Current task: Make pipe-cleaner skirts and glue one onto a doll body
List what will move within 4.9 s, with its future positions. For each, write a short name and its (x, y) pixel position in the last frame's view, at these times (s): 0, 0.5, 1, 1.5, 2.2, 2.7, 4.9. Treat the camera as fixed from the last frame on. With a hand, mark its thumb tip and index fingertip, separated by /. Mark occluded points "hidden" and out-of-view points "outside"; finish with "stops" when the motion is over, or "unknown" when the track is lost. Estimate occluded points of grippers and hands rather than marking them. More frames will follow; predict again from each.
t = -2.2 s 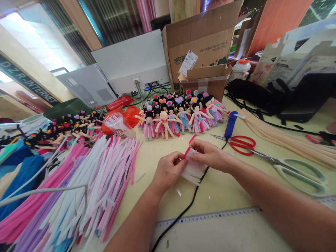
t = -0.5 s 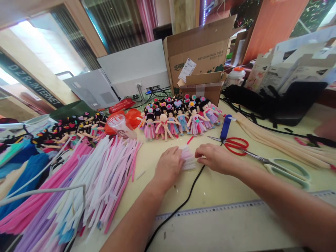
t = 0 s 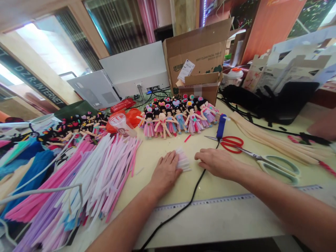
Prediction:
short red pipe-cleaner piece: (187, 138) (187, 138) (187, 138) (187, 138) (187, 138) (188, 137) (136, 173)
left hand: (180, 169)/(178, 155) (183, 169)/(178, 155) (182, 170)/(179, 155) (179, 168)/(176, 154) (180, 171)/(181, 155) (183, 176)/(181, 155) (186, 178)/(177, 153)
right hand: (201, 163)/(197, 162) (185, 169)/(182, 156) (185, 169)/(182, 155) (187, 171)/(182, 159) (190, 179)/(186, 166) (193, 143)/(189, 144) (132, 161)/(133, 165)

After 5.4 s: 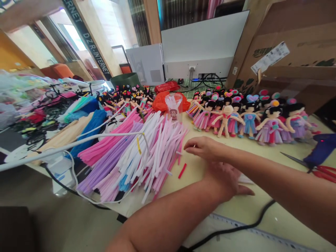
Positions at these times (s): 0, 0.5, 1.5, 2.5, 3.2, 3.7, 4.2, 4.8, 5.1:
pink and white pipe-cleaner skirt: hidden (242, 166) (235, 164) (234, 166) (234, 165) (234, 166) (235, 165) (249, 163) (247, 166)
long pale pink pipe cleaner: hidden hidden hidden hidden hidden hidden (148, 131) (257, 186) (266, 193)
right hand: (187, 150)/(185, 152) (255, 161)/(247, 163) (247, 179)/(236, 166) (250, 178)/(238, 161) (252, 178)/(238, 163) (250, 179)/(237, 164) (250, 179)/(237, 165) (262, 173)/(263, 183) (262, 171)/(249, 160)

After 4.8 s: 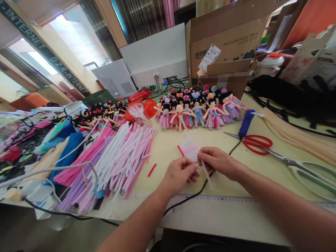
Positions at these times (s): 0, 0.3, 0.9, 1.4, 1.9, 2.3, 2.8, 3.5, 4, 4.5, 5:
long pale pink pipe cleaner: (203, 165) (202, 154) (202, 137) stops
left hand: (196, 163)/(195, 169) (188, 147)/(189, 146) (193, 152)/(193, 148) (192, 152)/(192, 144) (192, 152)/(192, 142) (188, 146)/(190, 141) (191, 151)/(192, 144) (181, 144)/(184, 145) (185, 147)/(187, 146) (187, 150)/(190, 143) (187, 149)/(190, 144)
right hand: (195, 155)/(200, 162) (206, 152)/(199, 146) (204, 156)/(196, 149) (205, 158)/(196, 150) (205, 153)/(197, 145) (210, 150)/(203, 144) (202, 163)/(194, 155) (203, 162)/(194, 154) (204, 157)/(195, 149) (196, 153)/(190, 143) (197, 153)/(193, 142)

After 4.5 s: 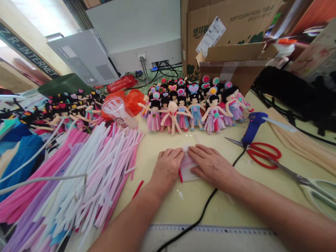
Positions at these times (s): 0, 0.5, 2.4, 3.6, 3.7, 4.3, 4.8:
blue hot glue gun: (254, 125) (254, 125) (246, 137) (214, 142) stops
left hand: (182, 162)/(185, 153) (182, 162)/(185, 153) (185, 168)/(187, 157) (188, 164)/(189, 152) stops
right hand: (192, 166)/(186, 153) (194, 166)/(189, 151) (242, 143)/(236, 130) (208, 144)/(205, 136) (208, 143)/(205, 137) (207, 143)/(204, 135) (207, 142)/(204, 133)

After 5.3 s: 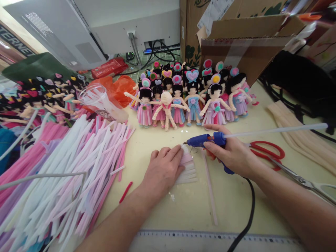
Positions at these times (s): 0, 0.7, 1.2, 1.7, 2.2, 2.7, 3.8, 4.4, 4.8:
right hand: (204, 142)/(201, 130) (205, 143)/(203, 131) (206, 145)/(206, 134) (206, 146)/(206, 133) (208, 147)/(206, 132) (208, 149)/(207, 134) (203, 142)/(203, 129) (203, 143)/(203, 132) (207, 149)/(201, 144)

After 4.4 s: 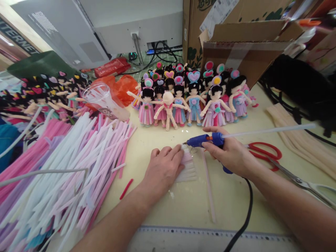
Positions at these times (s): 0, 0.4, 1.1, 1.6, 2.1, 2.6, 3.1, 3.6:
right hand: (203, 142)/(203, 132) (207, 148)/(201, 144) (203, 142)/(201, 131) (203, 142)/(200, 131) (204, 144)/(201, 133) (204, 146)/(202, 134) (203, 142)/(199, 134) (203, 143)/(199, 134)

